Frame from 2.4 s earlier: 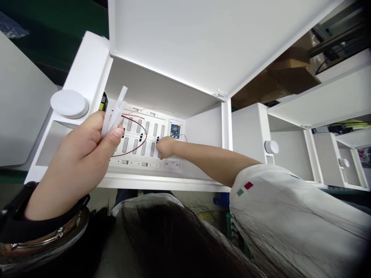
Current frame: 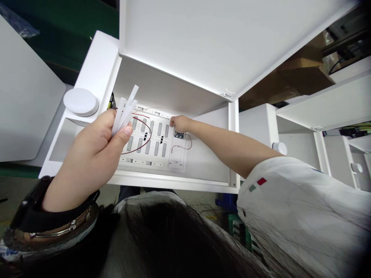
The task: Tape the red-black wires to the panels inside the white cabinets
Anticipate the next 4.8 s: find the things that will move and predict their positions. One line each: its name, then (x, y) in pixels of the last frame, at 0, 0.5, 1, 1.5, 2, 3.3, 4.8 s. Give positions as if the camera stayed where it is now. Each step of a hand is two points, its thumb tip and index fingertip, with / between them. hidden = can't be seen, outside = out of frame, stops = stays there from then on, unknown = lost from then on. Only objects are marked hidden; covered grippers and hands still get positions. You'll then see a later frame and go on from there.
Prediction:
tape roll with yellow core: (51, 241) (47, 243) (44, 251) hidden hidden hidden hidden
left hand: (130, 126)/(122, 139) (129, 126)/(122, 139) (130, 125)/(125, 135) (197, 213)/(186, 213) unknown
right hand: (180, 130)/(172, 127) (180, 129)/(172, 126) (188, 123)/(181, 121) (213, 219)/(192, 190) (241, 234)/(224, 186) (263, 166)/(269, 146) unknown

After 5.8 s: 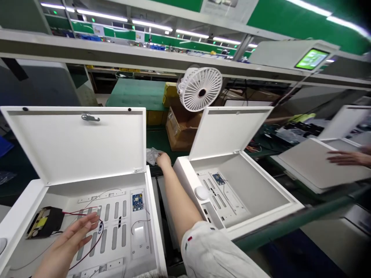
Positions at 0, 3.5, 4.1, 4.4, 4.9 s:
right hand: (158, 157)/(159, 154) (234, 206)/(230, 206) (234, 193)/(236, 194) (193, 244)/(189, 228) outside

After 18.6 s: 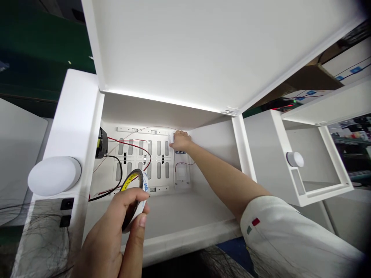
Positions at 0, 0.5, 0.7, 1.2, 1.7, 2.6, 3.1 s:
tape roll with yellow core: hidden (135, 189) (131, 195) (128, 201) (132, 200) (131, 193) (144, 204)
thin red-black wire: (136, 130) (137, 130) (142, 130) (158, 148) (158, 148) hidden hidden
right hand: (170, 145)/(175, 136) (174, 144)/(175, 139) (182, 144)/(178, 136) (221, 188)/(209, 181) (208, 188)/(199, 177) (198, 179)/(192, 170) (202, 177)/(195, 169)

